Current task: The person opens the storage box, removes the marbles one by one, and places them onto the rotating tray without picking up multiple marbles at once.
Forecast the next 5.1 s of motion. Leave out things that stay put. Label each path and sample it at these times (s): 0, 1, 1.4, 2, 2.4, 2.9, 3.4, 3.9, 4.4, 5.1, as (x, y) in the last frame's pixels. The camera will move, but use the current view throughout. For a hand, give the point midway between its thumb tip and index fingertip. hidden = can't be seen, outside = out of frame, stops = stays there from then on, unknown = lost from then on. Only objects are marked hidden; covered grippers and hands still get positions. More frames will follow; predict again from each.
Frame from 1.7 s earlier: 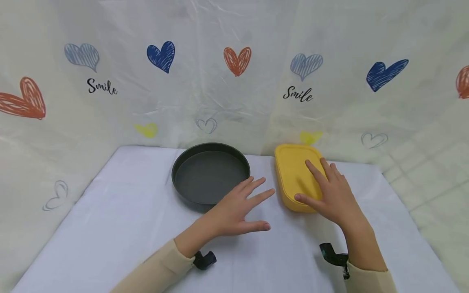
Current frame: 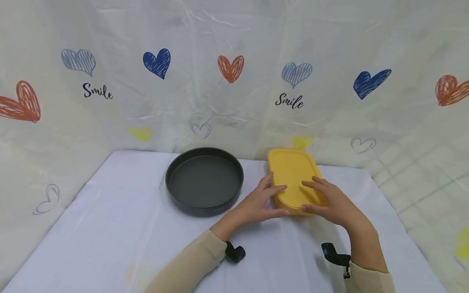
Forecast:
yellow plastic lid: (295, 178) (295, 178) (296, 178) (297, 178) (297, 178) (298, 178) (298, 178) (300, 175) (301, 171) (305, 165)
left hand: (293, 200) (294, 200) (295, 201) (293, 200) (293, 199) (292, 199) (294, 199) (294, 194) (290, 188) (289, 193)
right hand: (309, 197) (308, 203) (311, 205) (318, 206) (325, 211) (326, 210) (327, 208) (329, 204) (332, 196) (341, 187)

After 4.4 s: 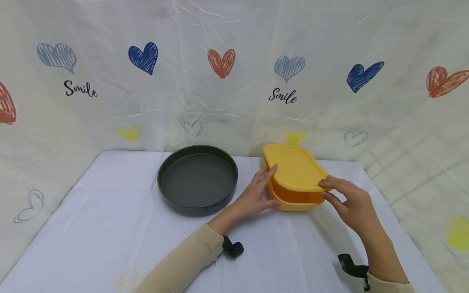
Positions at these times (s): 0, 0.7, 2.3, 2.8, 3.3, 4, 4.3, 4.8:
yellow plastic lid: (296, 168) (300, 161) (351, 157) (350, 176) (340, 178) (331, 178) (334, 182) (334, 182)
left hand: (285, 185) (284, 190) (284, 189) (284, 191) (284, 191) (284, 191) (275, 200) (211, 203)
right hand: (327, 191) (335, 182) (377, 180) (367, 189) (352, 194) (357, 187) (332, 166) (283, 159)

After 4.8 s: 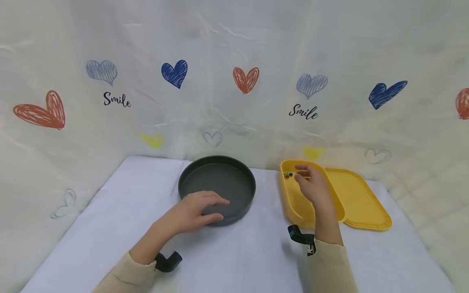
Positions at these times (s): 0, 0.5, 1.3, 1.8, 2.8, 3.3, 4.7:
left hand: (231, 212) (204, 212) (196, 214) stops
right hand: (302, 173) (293, 184) (297, 182) (295, 187) (298, 192) (289, 172) (238, 173)

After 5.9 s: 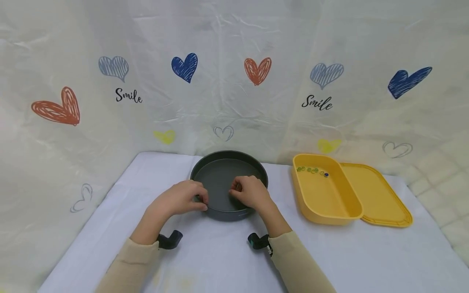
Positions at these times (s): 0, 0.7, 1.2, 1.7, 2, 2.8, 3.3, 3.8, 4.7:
red glass marble: (232, 190) (220, 163) stops
green glass marble: hidden hidden hidden (298, 170) hidden hidden (298, 168) (294, 159) (253, 163)
right hand: (238, 192) (245, 175) (285, 152) (307, 163) (303, 169) (304, 176) (306, 168) (300, 159) (260, 165)

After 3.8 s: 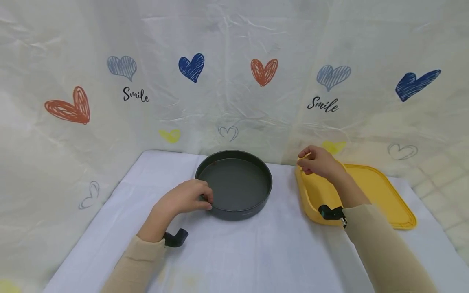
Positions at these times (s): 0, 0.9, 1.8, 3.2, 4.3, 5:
green glass marble: (299, 160) (258, 164) (238, 183) (234, 193) (216, 166) (216, 166)
right hand: (305, 161) (265, 166) (244, 184) (241, 192) (294, 154) (314, 163)

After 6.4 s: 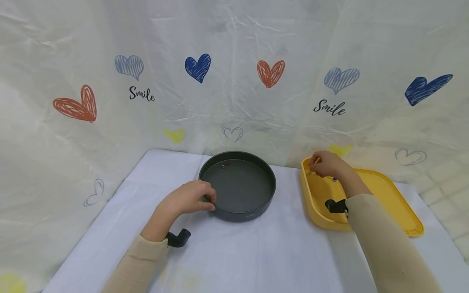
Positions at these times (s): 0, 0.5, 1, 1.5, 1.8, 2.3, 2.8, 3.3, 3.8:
green glass marble: (311, 168) (292, 167) (260, 179) (242, 188) (240, 194) (225, 191) (225, 191) hidden hidden
right hand: (316, 168) (300, 168) (267, 181) (248, 193) (245, 197) (274, 181) (317, 166) (319, 171) (317, 174)

